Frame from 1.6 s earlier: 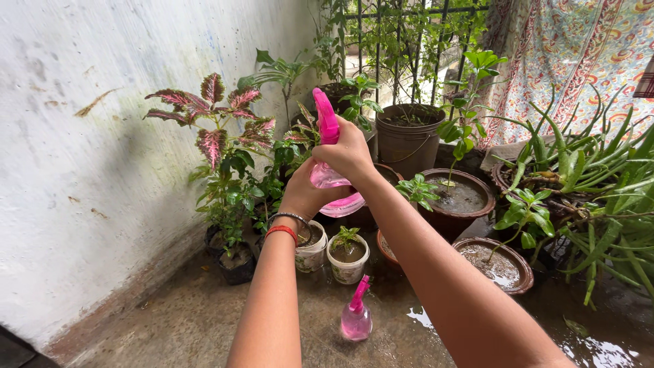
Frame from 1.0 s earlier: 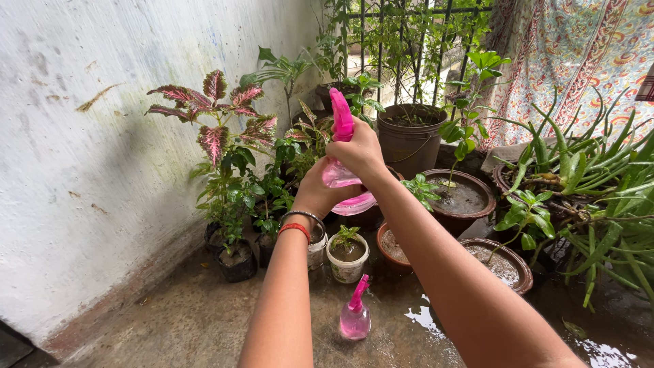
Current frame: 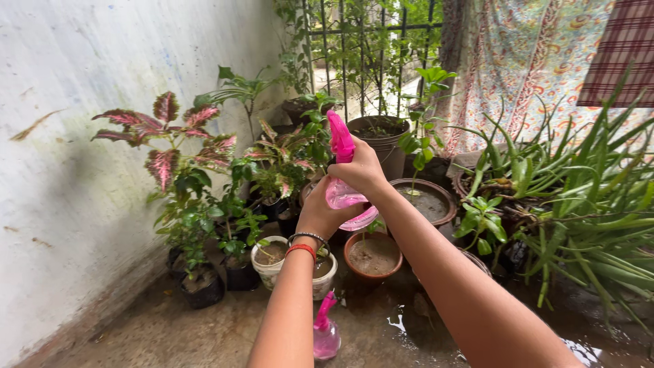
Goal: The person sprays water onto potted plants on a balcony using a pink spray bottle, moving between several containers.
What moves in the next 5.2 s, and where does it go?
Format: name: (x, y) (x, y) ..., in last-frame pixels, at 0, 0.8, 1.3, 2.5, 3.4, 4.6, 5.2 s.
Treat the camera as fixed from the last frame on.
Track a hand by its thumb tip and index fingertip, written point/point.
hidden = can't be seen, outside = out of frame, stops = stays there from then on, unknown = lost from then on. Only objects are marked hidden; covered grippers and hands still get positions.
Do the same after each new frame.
pink spray bottle with wide base: (347, 179) (452, 169) (478, 175) (430, 184) (436, 198) (563, 198) (576, 206)
left hand: (364, 208)/(347, 180) (471, 200)/(446, 160) (493, 206)/(472, 172) (437, 208)/(431, 185) (446, 229)/(446, 201) (575, 242)/(550, 192) (586, 241)/(575, 202)
right hand: (333, 168)/(336, 148) (439, 157)/(443, 139) (465, 162)/(471, 155) (418, 171)/(420, 164) (420, 187)/(423, 170) (550, 178)/(559, 163) (550, 188)/(571, 171)

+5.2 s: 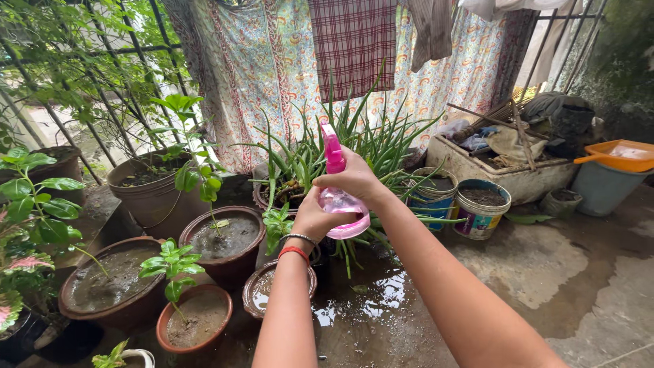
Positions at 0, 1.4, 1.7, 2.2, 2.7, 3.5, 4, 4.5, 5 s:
pink spray bottle with wide base: (339, 189) (316, 204) (312, 205) (314, 207) (325, 204) (344, 198) (326, 197) (335, 189) (363, 186)
left hand: (355, 216)/(339, 184) (336, 230)/(323, 196) (331, 232)/(319, 200) (335, 233)/(324, 204) (346, 231)/(332, 199) (362, 227)/(347, 195) (348, 227)/(325, 194) (354, 222)/(333, 186) (382, 217)/(365, 181)
right hand: (316, 182)/(325, 162) (300, 191)/(307, 176) (295, 196)/(301, 178) (298, 198)/(301, 178) (307, 193)/(313, 175) (328, 187)/(333, 171) (310, 186)/(316, 170) (318, 179)/(322, 158) (348, 173)/(353, 157)

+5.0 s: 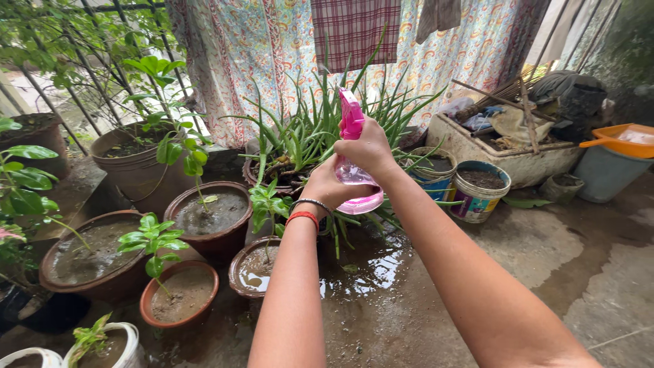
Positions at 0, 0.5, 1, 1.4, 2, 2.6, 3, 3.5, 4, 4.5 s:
pink spray bottle with wide base: (355, 159) (389, 154) (406, 154) (391, 160) (364, 163) (342, 168) (330, 171) (316, 174) (300, 179) (287, 184)
left hand: (372, 192)/(356, 155) (407, 186)/(386, 147) (425, 188)/(401, 146) (407, 192)/(390, 157) (379, 194)/(361, 160) (356, 197)/(344, 165) (342, 198)/(333, 169) (332, 205)/(323, 169) (317, 206)/(307, 174) (306, 212)/(298, 184)
right hand: (339, 145)/(346, 129) (372, 138)/(378, 124) (391, 139)/(398, 126) (378, 145)/(385, 132) (349, 148)/(355, 132) (326, 155)/(333, 142) (316, 157)/(323, 146) (299, 162)/(305, 144) (283, 167)/(289, 147) (269, 174)/(272, 154)

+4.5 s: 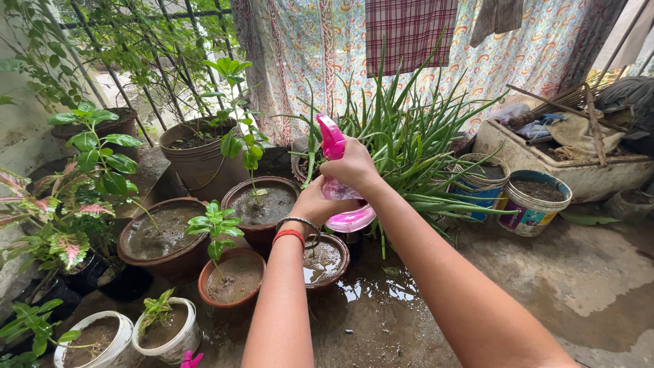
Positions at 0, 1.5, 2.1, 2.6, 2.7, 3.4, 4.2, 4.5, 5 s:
pink spray bottle with wide base: (340, 178) (405, 146) (443, 149) (438, 160) (432, 161) (400, 172) (378, 175) (372, 174) (364, 171)
left hand: (358, 206)/(349, 179) (420, 180)/(397, 143) (458, 179)/(433, 143) (455, 189)/(432, 159) (447, 192)/(424, 161) (414, 199)/(405, 171) (392, 201)/(383, 173) (387, 203)/(376, 174) (378, 200)/(364, 168)
right hand: (324, 167)/(327, 149) (393, 133)/(397, 125) (431, 133)/(438, 116) (425, 147)/(429, 134) (418, 149)/(422, 137) (384, 161)/(383, 146) (363, 165)/(365, 153) (356, 164)/(358, 150) (348, 161)/(352, 140)

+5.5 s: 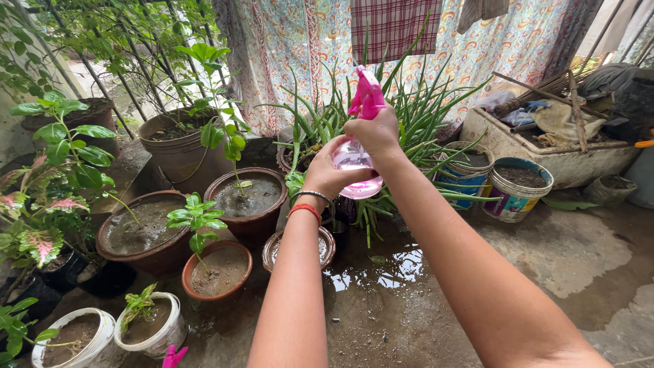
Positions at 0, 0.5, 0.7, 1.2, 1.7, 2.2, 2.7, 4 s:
pink spray bottle with wide base: (361, 143) (388, 134) (395, 136) (387, 146) (375, 151) (323, 170) (283, 189) (277, 190)
left hand: (373, 174)/(352, 138) (403, 168)/(382, 130) (408, 169)/(387, 135) (407, 175)/(381, 144) (401, 180)/(368, 149) (349, 200)/(311, 163) (309, 220)/(274, 185) (304, 219)/(277, 185)
right hand: (349, 126)/(354, 107) (377, 119)/(382, 102) (384, 120)/(389, 102) (373, 133)/(374, 115) (357, 140)/(356, 128) (301, 158)/(298, 142) (260, 181)/(256, 159) (256, 180)/(252, 160)

